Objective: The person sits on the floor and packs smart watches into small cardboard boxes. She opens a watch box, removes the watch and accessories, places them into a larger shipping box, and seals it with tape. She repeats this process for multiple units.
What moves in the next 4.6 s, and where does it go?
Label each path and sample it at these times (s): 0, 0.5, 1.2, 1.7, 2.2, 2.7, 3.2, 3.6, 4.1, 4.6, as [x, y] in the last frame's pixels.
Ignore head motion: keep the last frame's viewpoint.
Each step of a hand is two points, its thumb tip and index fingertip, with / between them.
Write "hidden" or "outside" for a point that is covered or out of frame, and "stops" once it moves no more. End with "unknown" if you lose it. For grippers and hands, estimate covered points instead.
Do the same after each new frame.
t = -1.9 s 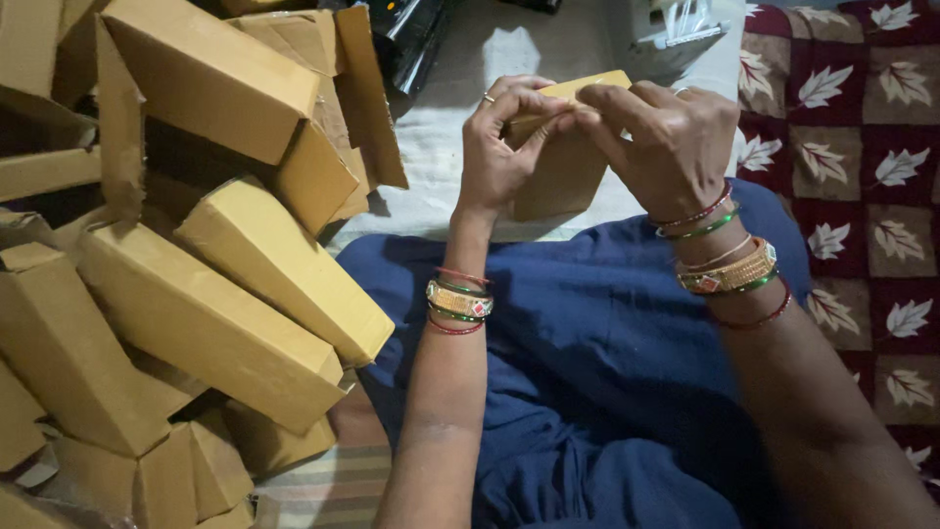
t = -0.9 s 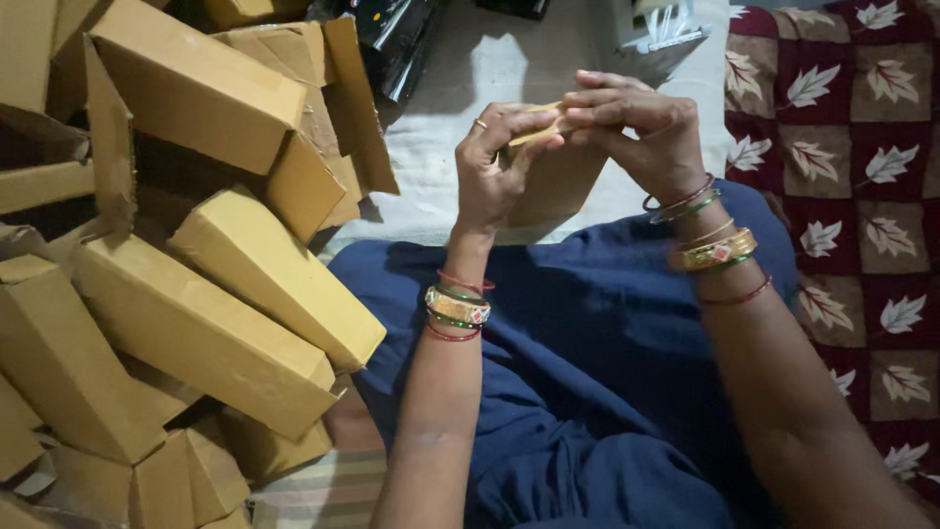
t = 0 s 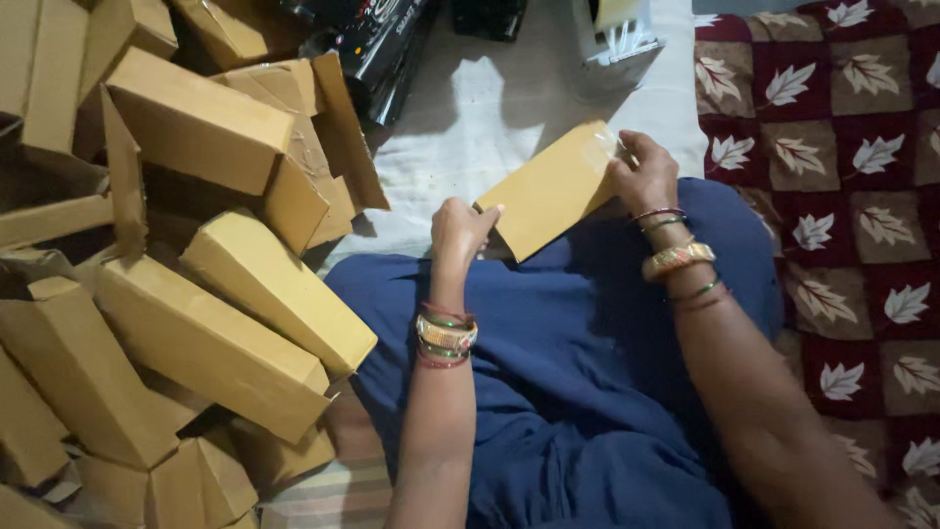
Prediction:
small taped brown cardboard box: [551, 190] [521, 149] [518, 130] [512, 149] [520, 143] [527, 150] [529, 159] [526, 147] [522, 170] [525, 170]
left hand: [501, 209]/[481, 230] [469, 179]/[446, 158] [423, 161]/[433, 149] [410, 155]/[421, 144] [448, 141]/[450, 137] [438, 159]/[453, 162] [436, 162]/[455, 163] [420, 172]/[422, 151] [421, 178]/[424, 162] [438, 167]/[452, 160]
right hand: [618, 159]/[625, 136] [589, 150]/[601, 120] [605, 148]/[611, 105] [592, 148]/[598, 119] [569, 154]/[597, 117] [522, 171]/[564, 116] [518, 165]/[542, 109] [596, 122]/[617, 99] [546, 180]/[569, 134] [525, 181]/[545, 126]

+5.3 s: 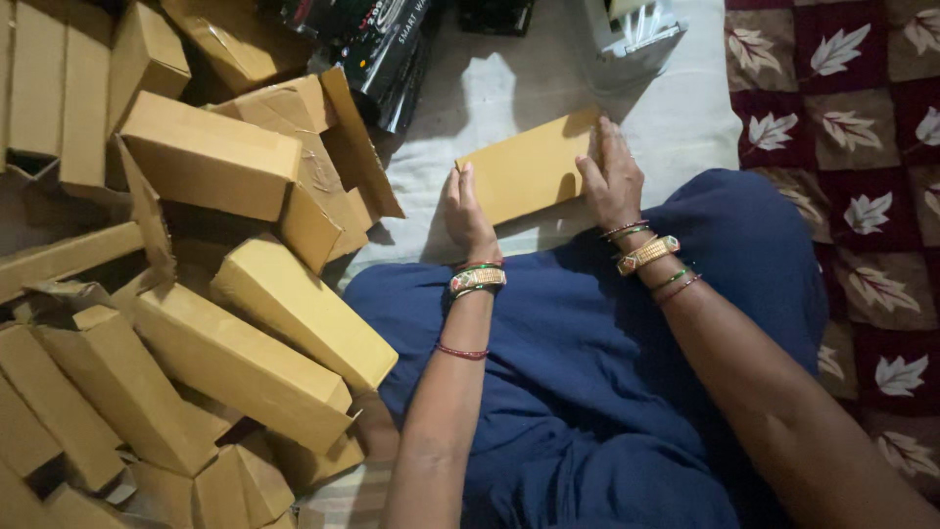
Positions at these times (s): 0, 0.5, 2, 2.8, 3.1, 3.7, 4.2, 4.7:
small taped brown cardboard box: [530, 166] [536, 165] [524, 153] [862, 76] [840, 138] [833, 129] stops
black Ultra smart watch box: hidden hidden hidden hidden hidden [404, 49] [537, 167] [539, 156]
left hand: [463, 170]/[465, 163] [450, 178]/[461, 167] [441, 170]/[459, 159] [471, 165]/[482, 161] [461, 157]/[468, 153] [427, 145]/[450, 135] [493, 134]/[507, 130] [519, 145]/[513, 114]
right hand: [581, 158]/[606, 118] [481, 216]/[472, 171] [529, 160]/[552, 105] [800, 140]/[811, 119] [849, 114]/[906, 79] [409, 43]/[440, 32] [566, 173]/[569, 146] [558, 190]/[555, 152]

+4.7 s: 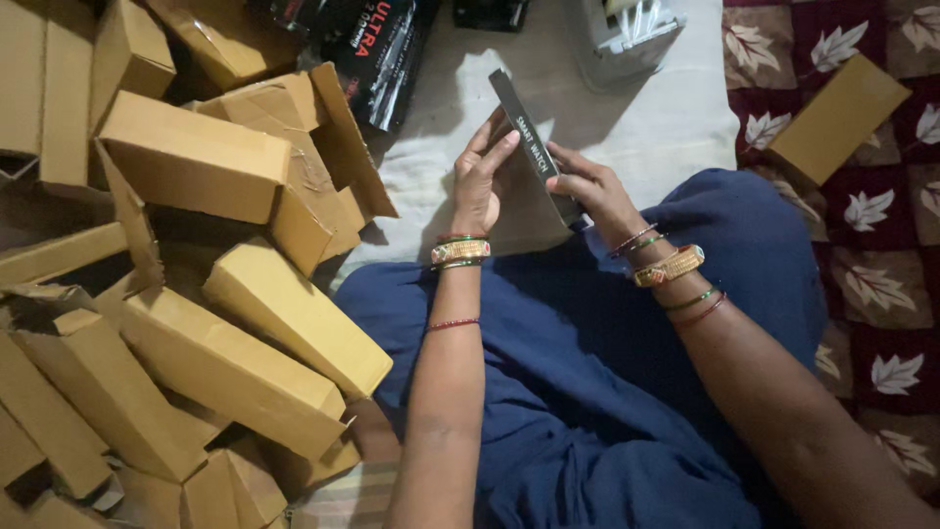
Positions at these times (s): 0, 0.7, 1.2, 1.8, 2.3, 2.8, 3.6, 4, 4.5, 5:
black Ultra smart watch box: [535, 150] [562, 125] [521, 166] [545, 125] [544, 97] stops
yellow-brown cardboard box with centre flaps: [298, 316] [298, 316] [298, 316] [298, 316] [298, 316] [282, 300] [471, 236] [519, 144] [444, 88] [511, 155]
left hand: [514, 139]/[507, 106] [525, 142]/[503, 108] [524, 134]/[428, 137] [452, 139]/[430, 148] [454, 155]/[439, 130] [452, 111]/[447, 114] [439, 123]/[458, 116] [445, 116]/[474, 113] [461, 138]/[392, 114] [497, 156]/[451, 135]
right hand: [555, 186]/[551, 146] [631, 123]/[547, 126] [579, 158]/[535, 171] [519, 164]/[542, 111] [284, 239]/[324, 174] [296, 340]/[318, 218] [512, 193]/[480, 151] [584, 151]/[573, 123] [593, 147]/[606, 113] [549, 179]/[574, 121]

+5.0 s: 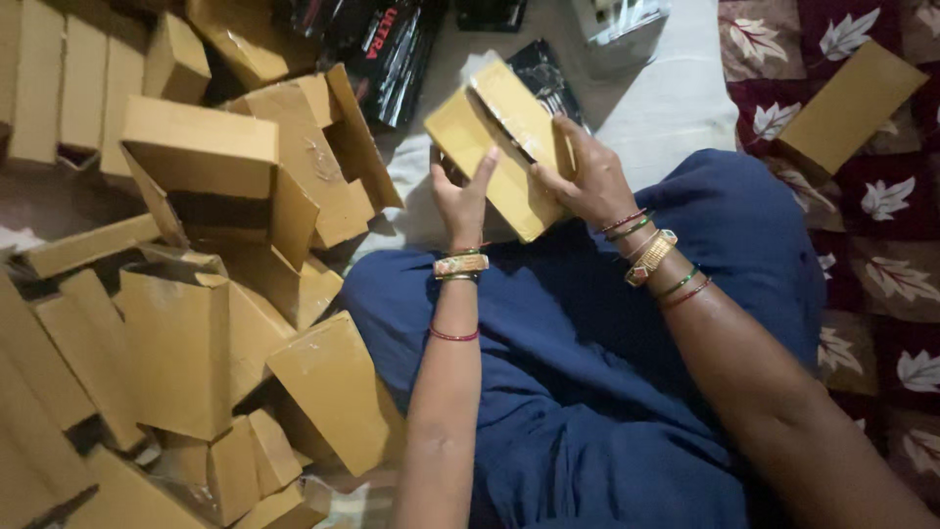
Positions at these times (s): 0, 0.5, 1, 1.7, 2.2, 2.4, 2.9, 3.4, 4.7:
black Ultra smart watch box: [546, 85] [546, 85] [546, 85] [546, 85] [543, 98] [543, 96] [636, 69] [516, 119] [503, 175]
yellow-brown cardboard box with centre flaps: [502, 150] [504, 142] [505, 151] [490, 173] [481, 172] [482, 170] [499, 170] [513, 189] [510, 176]
left hand: [491, 152]/[450, 135] [501, 171]/[450, 169] [448, 186]/[447, 161] [505, 198]/[457, 107] [551, 198]/[475, 111] [553, 208]/[496, 109] [569, 216]/[521, 112] [523, 182]/[486, 124] [512, 178]/[478, 138]
right hand: [536, 171]/[558, 116] [555, 149]/[569, 111] [576, 129]/[574, 105] [548, 112]/[541, 99] [579, 147]/[596, 122] [576, 150]/[586, 137] [666, 110]/[684, 103] [563, 158]/[565, 135] [537, 244]/[537, 173]

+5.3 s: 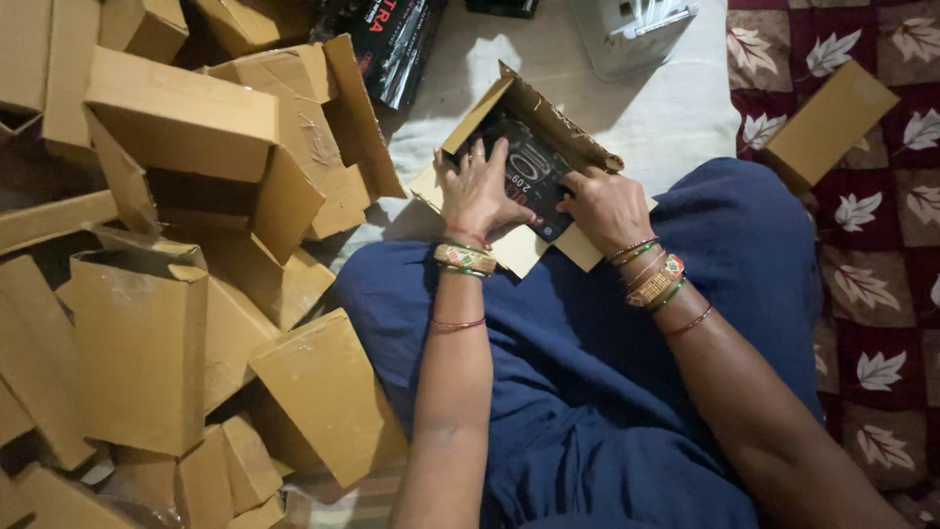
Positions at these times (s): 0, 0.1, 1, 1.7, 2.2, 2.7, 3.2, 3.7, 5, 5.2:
left hand: [538, 226]/[500, 133] [537, 220]/[501, 135] [478, 114]/[450, 109] [463, 116]/[447, 105] [468, 121]/[442, 98] [479, 145]/[452, 104] [489, 158]/[467, 124] [482, 137]/[470, 156] [474, 138]/[462, 111] [468, 129]/[447, 114]
right hand: [563, 207]/[567, 186] [560, 206]/[565, 185] [584, 181]/[590, 142] [582, 181]/[583, 123] [583, 185]/[564, 169] [615, 185]/[594, 131] [599, 179]/[598, 171] [605, 170]/[605, 166] [555, 196]/[565, 142] [527, 242]/[553, 156]

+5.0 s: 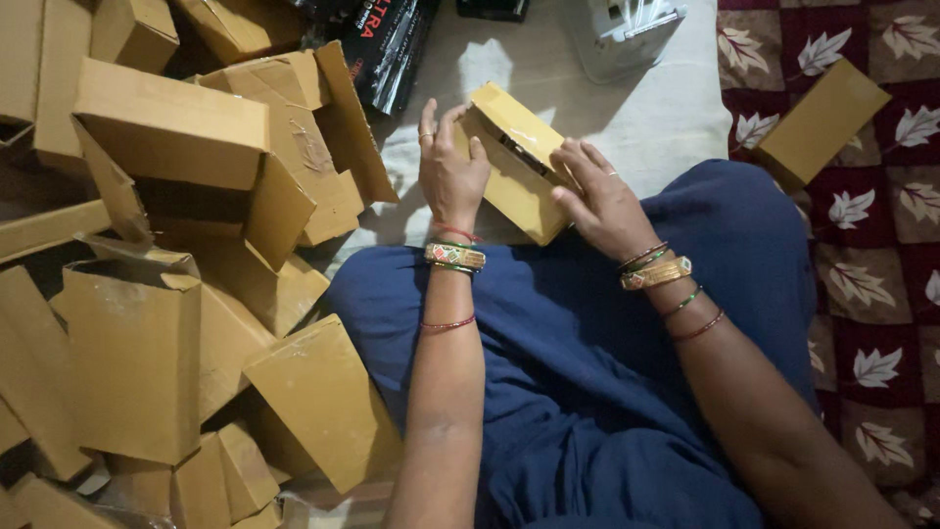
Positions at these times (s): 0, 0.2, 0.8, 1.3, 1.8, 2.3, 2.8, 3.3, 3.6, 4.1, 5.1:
yellow-brown cardboard box with centre flaps: [514, 163] [514, 163] [522, 133] [509, 126] [509, 134] [514, 133] [512, 125] [512, 128] [512, 130] [512, 127] [515, 134]
strip of clear tape: hidden hidden hidden hidden hidden [659, 30] [661, 42] [669, 69] [512, 130] [505, 128] [508, 140]
left hand: [473, 140]/[461, 113] [467, 131]/[446, 116] [461, 162]/[448, 177] [529, 200]/[508, 113] [506, 185]/[495, 108] [536, 188]/[498, 121] [543, 179]/[481, 108] [542, 175]/[454, 91] [521, 172]/[457, 94] [510, 171]/[461, 93] [504, 167]/[439, 149]
right hand: [554, 198]/[564, 144] [527, 244]/[552, 157] [585, 161]/[555, 113] [570, 162]/[554, 106] [642, 23]/outside [685, 15]/[676, 3] [657, 63]/[662, 66] [665, 74]/[667, 74] [528, 117]/[531, 111] [510, 135]/[522, 68] [525, 116]/[572, 52]

